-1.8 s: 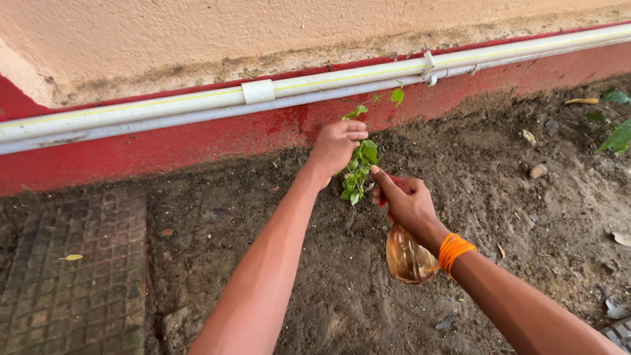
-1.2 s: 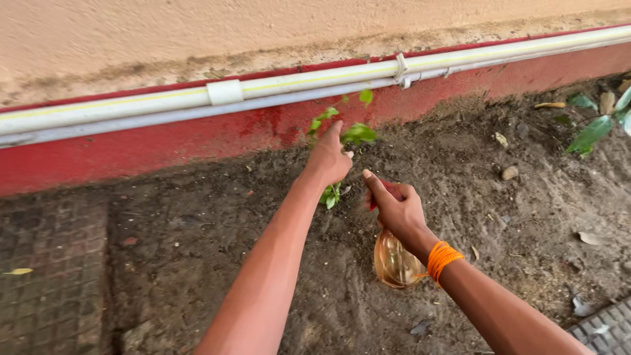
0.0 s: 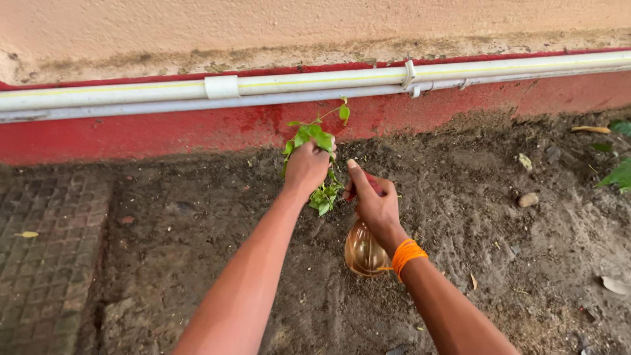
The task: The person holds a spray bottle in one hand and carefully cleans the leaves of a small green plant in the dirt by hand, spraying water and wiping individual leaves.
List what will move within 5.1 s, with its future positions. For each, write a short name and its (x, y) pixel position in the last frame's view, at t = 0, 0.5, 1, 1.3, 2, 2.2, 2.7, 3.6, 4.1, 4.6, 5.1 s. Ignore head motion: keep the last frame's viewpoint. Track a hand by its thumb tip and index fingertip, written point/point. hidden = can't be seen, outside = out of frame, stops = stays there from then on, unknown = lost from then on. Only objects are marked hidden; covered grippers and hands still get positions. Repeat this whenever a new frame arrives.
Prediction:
amber spray bottle with red trigger head: (366, 238) (383, 229) (379, 224) (380, 226) (382, 225) (386, 223) (385, 223) (386, 229) (386, 233) (384, 232) (379, 239)
left hand: (328, 148)/(330, 147) (341, 136)/(343, 136) (348, 132)/(350, 127) (348, 140)/(347, 129) (343, 132)/(343, 124) (342, 132)/(343, 125) (339, 135)/(341, 127) (335, 135)/(338, 128) (336, 141)/(339, 134) stops
right hand: (353, 165)/(348, 194) (355, 155)/(356, 183) (360, 146)/(358, 180) (362, 146)/(359, 178) (360, 146)/(360, 176) (358, 144)/(361, 177) (361, 143)/(363, 175) (366, 148)/(366, 182) (361, 151)/(363, 183) (358, 151)/(360, 185) (348, 161)/(351, 192)

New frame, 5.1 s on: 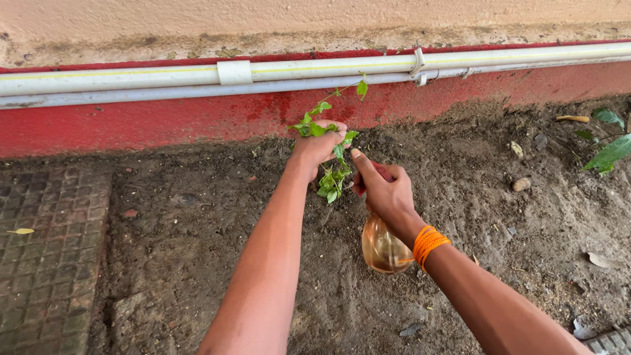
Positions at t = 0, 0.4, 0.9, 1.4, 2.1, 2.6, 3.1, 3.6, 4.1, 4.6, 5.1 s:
amber spray bottle with red trigger head: (385, 233) (386, 234) (385, 235) (387, 240) (391, 243) (392, 246) (380, 245) (374, 240) stops
left hand: (343, 135)/(345, 129) (341, 133)/(345, 129) (342, 135)/(344, 132) (339, 135)/(341, 131) (350, 149)/(353, 141) (336, 162)/(340, 153) (338, 147)/(331, 146) (332, 148)/(324, 146) (331, 149)/(321, 149) (332, 149)/(327, 150) (334, 153)/(330, 155)
right hand: (356, 153)/(357, 185) (352, 155)/(358, 194) (352, 157)/(357, 194) (354, 164)/(357, 199) (359, 169)/(361, 200) (358, 176)/(360, 206) (351, 175)/(353, 205) (344, 170)/(347, 201) (340, 169)/(343, 199) stops

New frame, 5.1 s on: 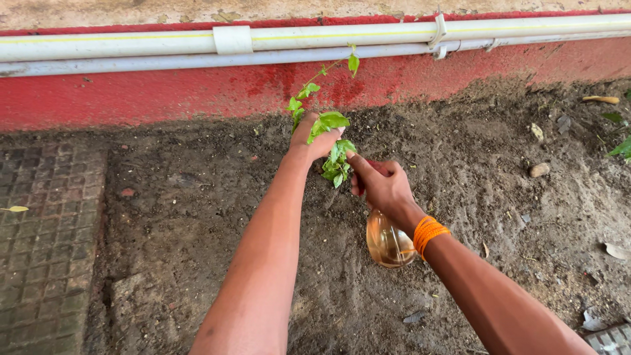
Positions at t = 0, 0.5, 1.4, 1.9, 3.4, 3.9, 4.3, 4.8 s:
left hand: (344, 131)/(340, 133) (338, 128)/(329, 119) (334, 132)/(326, 121) (338, 142)/(340, 138) (348, 140)/(349, 146) stops
right hand: (349, 152)/(356, 187) (344, 162)/(352, 194) (355, 157)/(357, 190) (360, 160)/(359, 189) (370, 160)/(366, 192) stops

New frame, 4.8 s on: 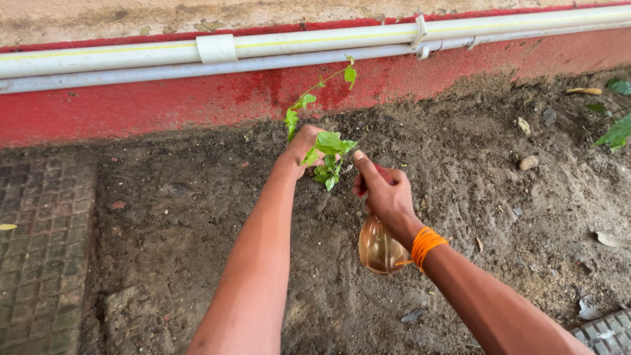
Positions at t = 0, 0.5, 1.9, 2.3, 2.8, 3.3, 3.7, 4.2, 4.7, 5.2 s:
amber spray bottle with red trigger head: (382, 235) (381, 233) (384, 238) (388, 237) (388, 238) (382, 238) (374, 239) (369, 235) stops
left hand: (332, 132)/(337, 144) (336, 135)/(339, 141) (331, 128)/(338, 128) (325, 149)/(331, 123) (305, 162)/(297, 164) (322, 152)/(314, 153) (320, 168)/(318, 157) (316, 167)/(313, 154) (310, 161)/(315, 150) (315, 169)/(315, 153)
right hand: (359, 154)/(358, 185) (362, 155)/(361, 188) (365, 161)/(363, 191) (370, 159)/(368, 188) (371, 160)/(371, 185) (362, 166)/(362, 193) (343, 165)/(347, 196) (332, 162)/(338, 193) (332, 160)/(342, 183) (330, 162)/(336, 192)

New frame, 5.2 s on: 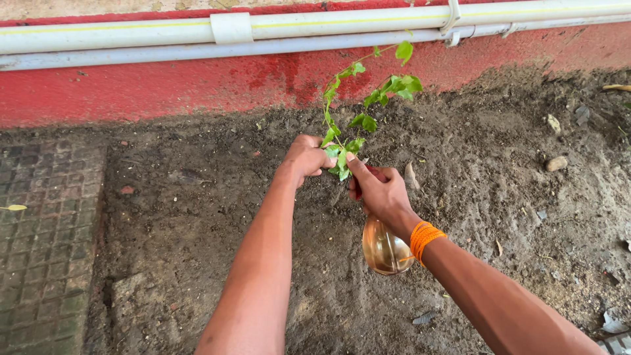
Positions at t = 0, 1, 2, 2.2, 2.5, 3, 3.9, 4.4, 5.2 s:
left hand: (332, 162)/(333, 146) (330, 160)/(334, 148) (341, 161)/(337, 147) (344, 157)/(336, 148) (340, 158)/(337, 148) (340, 163)/(337, 146) (341, 139)/(336, 144) stops
right hand: (349, 156)/(354, 189) (349, 160)/(354, 194) (360, 160)/(365, 194) (362, 157)/(365, 190) (360, 158)/(365, 188) (359, 160)/(364, 194) (364, 163)/(367, 195) (361, 157)/(364, 186) (370, 155)/(369, 186)

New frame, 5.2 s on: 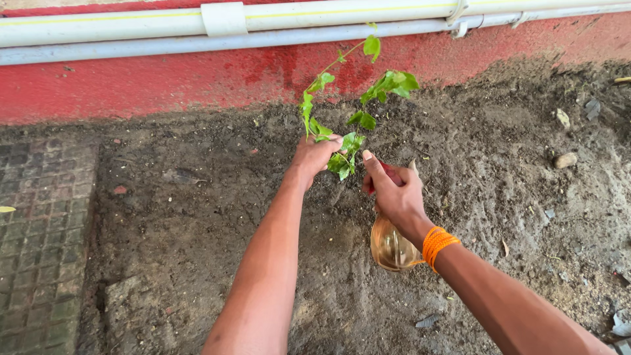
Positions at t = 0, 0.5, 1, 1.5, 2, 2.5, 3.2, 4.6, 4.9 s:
amber spray bottle with red trigger head: (394, 231) (397, 232) (392, 239) (397, 245) (399, 247) (414, 239) (407, 235) stops
left hand: (340, 142)/(341, 140) (342, 145)/(341, 140) (344, 145)/(342, 140) (342, 150)/(341, 145) (327, 163)/(318, 164) (380, 145)/(363, 125) (350, 143)/(347, 146) (347, 143)/(340, 144) (350, 146)/(346, 140)
right hand: (367, 156)/(366, 187) (370, 153)/(370, 184) (361, 159)/(363, 190) (359, 164)/(365, 199) (367, 160)/(370, 195) (398, 157)/(394, 187) (379, 156)/(377, 191) stops

